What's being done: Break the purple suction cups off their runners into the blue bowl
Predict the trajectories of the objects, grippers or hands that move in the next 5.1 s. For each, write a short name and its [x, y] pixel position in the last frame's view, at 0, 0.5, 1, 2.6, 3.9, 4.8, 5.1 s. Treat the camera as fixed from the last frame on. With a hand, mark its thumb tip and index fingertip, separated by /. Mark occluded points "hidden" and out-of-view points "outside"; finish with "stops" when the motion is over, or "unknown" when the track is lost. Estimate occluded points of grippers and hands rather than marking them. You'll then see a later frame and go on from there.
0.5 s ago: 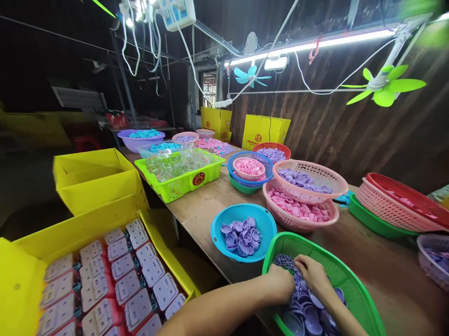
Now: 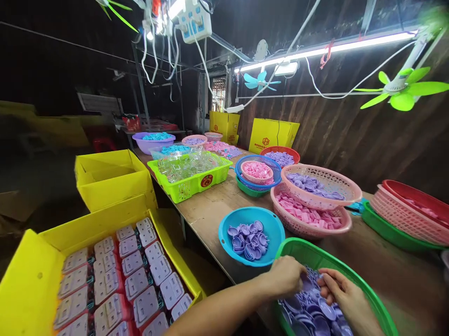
purple plastic cup: hidden hidden hidden hidden [302, 264] [297, 286] [289, 287]
left hand: [299, 283]/[306, 278] [307, 278]/[310, 264] [306, 269]/[312, 278] unknown
right hand: [321, 273]/[317, 272] [318, 273]/[314, 273] [315, 271]/[312, 277] [308, 272]/[308, 279] [315, 268]/[310, 261] [303, 288]/[301, 283] [300, 292]/[296, 290]

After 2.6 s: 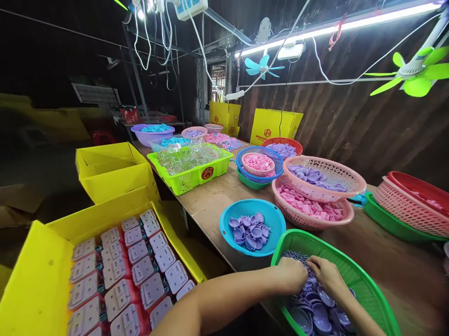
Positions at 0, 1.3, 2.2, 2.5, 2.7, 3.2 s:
purple plastic cup: hidden [303, 257] [298, 277] [290, 279] [293, 281] [290, 275]
right hand: [308, 263]/[308, 269] [316, 260]/[311, 253] [304, 280]/[302, 275] [302, 284]/[298, 282] [306, 288]/[301, 289] [298, 277]/[295, 283]

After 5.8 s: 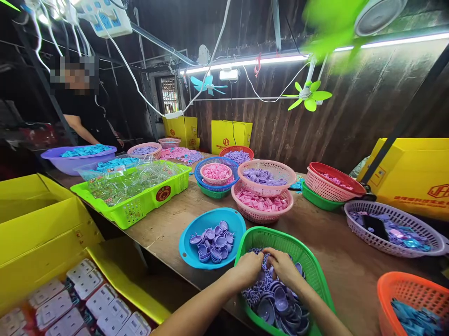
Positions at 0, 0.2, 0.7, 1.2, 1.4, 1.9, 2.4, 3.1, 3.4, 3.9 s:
purple plastic cup: hidden hidden [261, 261] [261, 257] [266, 255] [265, 253] [263, 253] [251, 247] hidden hidden
left hand: [258, 273]/[263, 264] [258, 261]/[265, 258] [269, 260]/[271, 257] [264, 249]/[264, 257] [264, 250]/[266, 253] [265, 253]/[271, 253] [262, 256]/[267, 254] [246, 247]/[248, 246] [240, 253]/[242, 250] [259, 287]/[263, 285]
right hand: [270, 256]/[261, 253] [275, 251]/[269, 253] [270, 249]/[262, 250] [274, 257]/[271, 263] [275, 253]/[269, 252] [271, 256]/[266, 258] [268, 255]/[265, 261] [260, 248]/[256, 253] [260, 278]/[256, 275] [266, 274]/[262, 275]

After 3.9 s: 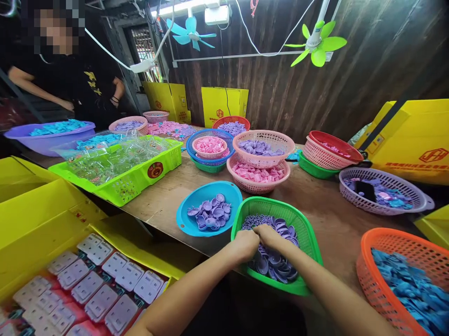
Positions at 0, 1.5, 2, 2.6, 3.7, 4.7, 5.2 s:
left hand: [253, 248]/[257, 246] [261, 229]/[262, 231] [264, 225]/[267, 228] [261, 222]/[267, 225] [256, 227]/[259, 230] [265, 250]/[266, 251] [260, 242]/[261, 244]
right hand: [260, 237]/[256, 238] [270, 223]/[264, 219] [267, 225]/[261, 220] [269, 223]/[266, 225] [260, 226]/[258, 231] [259, 236]/[256, 237] [271, 225]/[263, 222]

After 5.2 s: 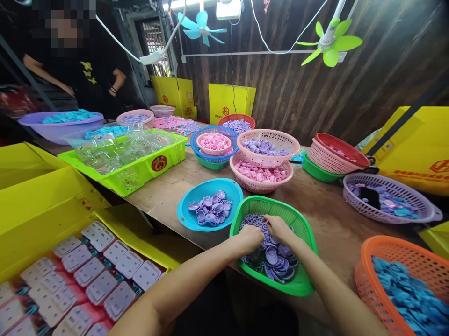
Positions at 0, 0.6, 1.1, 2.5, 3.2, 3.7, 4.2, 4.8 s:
left hand: [258, 240]/[259, 243] [267, 240]/[270, 240] [262, 240]/[263, 241] [254, 230]/[255, 235] [221, 204]/[223, 200] [253, 236]/[256, 234] [251, 225]/[255, 225] [264, 231]/[268, 226]
right hand: [270, 225]/[262, 222] [269, 224]/[265, 224] [266, 234]/[254, 227] [261, 231]/[260, 235] [258, 227]/[255, 224] [258, 233]/[255, 234] [263, 217]/[263, 221] [264, 218]/[262, 219]

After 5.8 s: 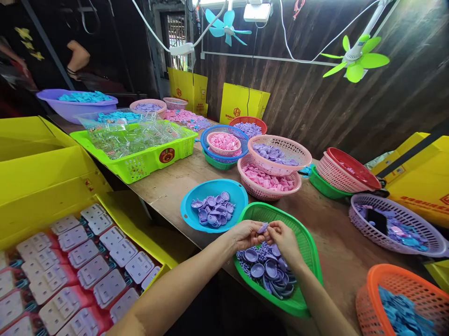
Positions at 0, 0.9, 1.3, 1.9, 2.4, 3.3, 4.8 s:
purple plastic cup: [263, 229] [249, 226] [257, 234] [251, 227] [249, 224] [255, 229] [260, 228]
left hand: [268, 232]/[271, 230] [254, 226]/[257, 227] [263, 233]/[266, 237] [260, 228]/[259, 227] [256, 223]/[258, 221] [259, 222]/[263, 221] [260, 227]/[267, 225]
right hand: [266, 226]/[267, 227] [264, 235]/[261, 236] [266, 231]/[266, 234] [272, 233]/[268, 234] [264, 232]/[260, 232] [265, 229]/[262, 229] [266, 233]/[262, 234]

